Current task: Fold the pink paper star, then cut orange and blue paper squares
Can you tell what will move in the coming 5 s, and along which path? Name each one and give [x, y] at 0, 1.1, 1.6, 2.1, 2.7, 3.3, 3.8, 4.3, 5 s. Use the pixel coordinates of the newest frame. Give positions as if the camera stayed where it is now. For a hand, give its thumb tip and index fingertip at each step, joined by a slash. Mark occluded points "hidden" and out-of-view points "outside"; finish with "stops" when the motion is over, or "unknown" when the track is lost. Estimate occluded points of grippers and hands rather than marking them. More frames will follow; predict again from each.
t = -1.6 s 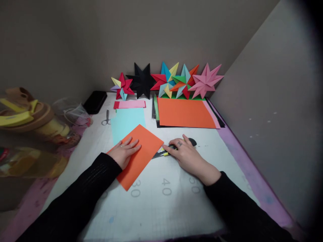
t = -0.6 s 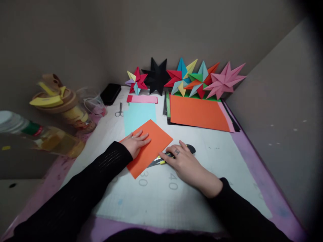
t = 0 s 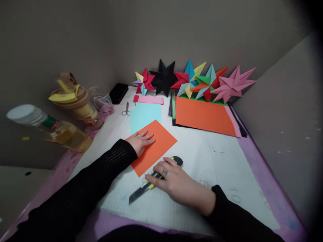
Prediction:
orange paper sheet: [155, 147] [149, 149] [173, 151] [149, 116] [150, 136] [167, 145] [184, 115] [169, 105] [155, 123]
light blue paper square: [144, 116] [144, 116] [144, 116] [144, 116] [144, 110] [155, 128] [143, 121] [154, 132] [154, 139]
black and yellow utility knife: [156, 179] [230, 148] stops
left hand: [142, 145]/[155, 140] [139, 143]/[137, 131] [154, 142]/[154, 146] [131, 134]/[129, 127] [132, 131]/[123, 113] [143, 134]/[142, 121] [138, 123]/[138, 121] [145, 128]/[139, 120] [147, 141]/[150, 132]
right hand: [161, 178]/[147, 175] [185, 152]/[179, 140] [180, 151]/[175, 142] [155, 116]/[155, 113] [157, 129]/[156, 129] [171, 139]/[168, 135] [192, 119]/[189, 118] [175, 129]/[167, 124] [166, 139]/[162, 133]

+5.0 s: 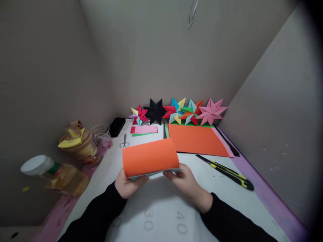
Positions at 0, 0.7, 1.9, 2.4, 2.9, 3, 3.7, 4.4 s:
orange paper sheet: [151, 159] [159, 163] [140, 138] [159, 163] [149, 144] [148, 144] [158, 160] [160, 165]
light blue paper square: [151, 174] [155, 169] [146, 162] [152, 171] [152, 168] [153, 173] [162, 188] [162, 185]
left hand: [146, 174]/[148, 164] [148, 173]/[150, 168] [143, 163]/[143, 157] [147, 170]/[148, 165] [146, 167]/[148, 164] [143, 165]/[144, 166] [151, 170]/[151, 169] [152, 172]/[152, 169]
right hand: [164, 170]/[160, 165] [166, 169]/[163, 162] [163, 169]/[166, 173] [168, 163]/[166, 164] [167, 163]/[168, 170] [166, 165]/[168, 172] [166, 169]/[162, 164] [168, 172]/[162, 163]

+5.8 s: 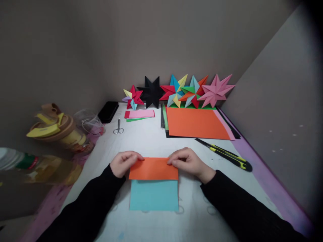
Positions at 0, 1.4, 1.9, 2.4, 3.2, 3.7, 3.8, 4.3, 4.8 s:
orange paper sheet: [153, 169] [151, 175] [154, 181] [154, 177] [150, 174] [153, 177] [157, 159] [161, 155] [169, 143]
light blue paper square: [154, 192] [143, 199] [147, 206] [150, 202] [143, 196] [149, 201] [149, 179] [143, 154] [147, 143]
left hand: [139, 157]/[142, 160] [145, 161]/[144, 165] [149, 164]/[147, 168] [136, 150]/[140, 154] [143, 157]/[140, 162] [144, 158]/[140, 162] [135, 148]/[133, 151] [141, 159]/[141, 157] [144, 157]/[143, 155]
right hand: [172, 161]/[168, 164] [163, 168]/[163, 171] [160, 168]/[161, 175] [164, 167]/[165, 172] [162, 165]/[161, 169] [160, 170]/[163, 174] [163, 157]/[166, 161] [162, 155]/[159, 151] [164, 149]/[160, 145]

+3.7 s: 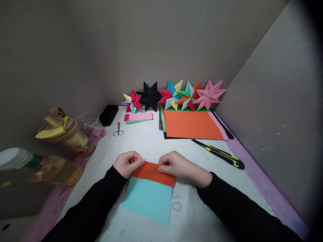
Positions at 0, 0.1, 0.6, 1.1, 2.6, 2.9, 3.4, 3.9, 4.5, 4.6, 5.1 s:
orange paper sheet: [152, 174] [156, 158] [159, 154] [167, 143] [149, 158] [151, 155] stops
light blue paper square: [149, 198] [149, 178] [143, 154] [147, 144] [148, 149] [150, 137] [151, 142] stops
left hand: [144, 158]/[140, 161] [135, 148]/[133, 151] [141, 159]/[141, 157] [144, 157]/[143, 155] [147, 160]/[145, 152] [139, 150]/[136, 160] [157, 184]/[160, 168] [155, 181]/[157, 165] [139, 158]/[131, 142] [138, 158]/[130, 142] [145, 167]/[142, 146]
right hand: [159, 169]/[162, 172] [162, 157]/[165, 161] [160, 155]/[158, 151] [162, 149]/[159, 145] [158, 155]/[154, 151] [163, 148]/[162, 151] [165, 150]/[169, 155] [161, 179]/[156, 163] [164, 154]/[166, 140] [163, 152]/[164, 138] [165, 152]/[163, 141]

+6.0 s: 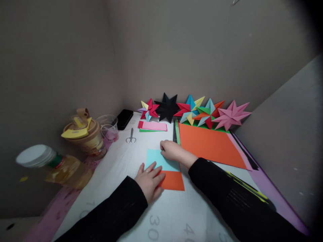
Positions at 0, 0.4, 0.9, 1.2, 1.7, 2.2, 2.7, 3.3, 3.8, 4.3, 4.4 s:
orange paper sheet: [169, 180] [163, 179] [152, 164] [150, 165] [141, 161] [172, 183] [169, 180] stops
light blue paper square: [160, 161] [164, 159] [172, 162] [170, 164] [155, 146] [171, 163] stops
black and yellow utility knife: [248, 188] [248, 188] [248, 188] [248, 188] [248, 188] [248, 188] [248, 188] [245, 182] [218, 177] [226, 194] [226, 193]
left hand: [161, 188]/[166, 175] [152, 172]/[146, 148] [156, 167]/[157, 162] [159, 168]/[160, 165] [143, 155]/[150, 154] [165, 186]/[170, 175] [171, 222]/[176, 190] [170, 198]/[171, 174] [173, 193]/[178, 174] [176, 191]/[180, 174] [176, 191]/[180, 174]
right hand: [164, 152]/[161, 149] [169, 154]/[168, 152] [177, 166]/[174, 159] [174, 166]/[172, 165] [160, 171]/[159, 174] [187, 180]/[193, 182] [180, 210]/[177, 186] [232, 177]/[233, 169] [207, 176]/[199, 167] [219, 196]/[206, 186] [218, 195]/[205, 185]

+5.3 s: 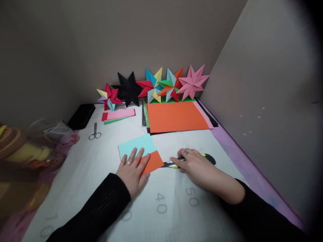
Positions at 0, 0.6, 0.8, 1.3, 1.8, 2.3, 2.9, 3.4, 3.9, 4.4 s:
black and yellow utility knife: [186, 162] [185, 168] [185, 169] [173, 176] [149, 193] [174, 151] [172, 148] [178, 165] [172, 188] [157, 191]
left hand: [147, 172]/[149, 155] [139, 165]/[147, 156] [137, 166]/[145, 160] [137, 166]/[145, 160] [137, 167]/[144, 159] [138, 168]/[144, 156] [137, 168]/[143, 152] [137, 167]/[144, 157] stops
right hand: [183, 165]/[172, 160] [182, 170]/[170, 164] [183, 169]/[170, 163] [171, 176]/[161, 170] [157, 189]/[145, 185] [174, 151]/[165, 145] [172, 148]/[164, 143] [179, 164]/[167, 159] [170, 184]/[160, 175] [155, 188]/[147, 181]

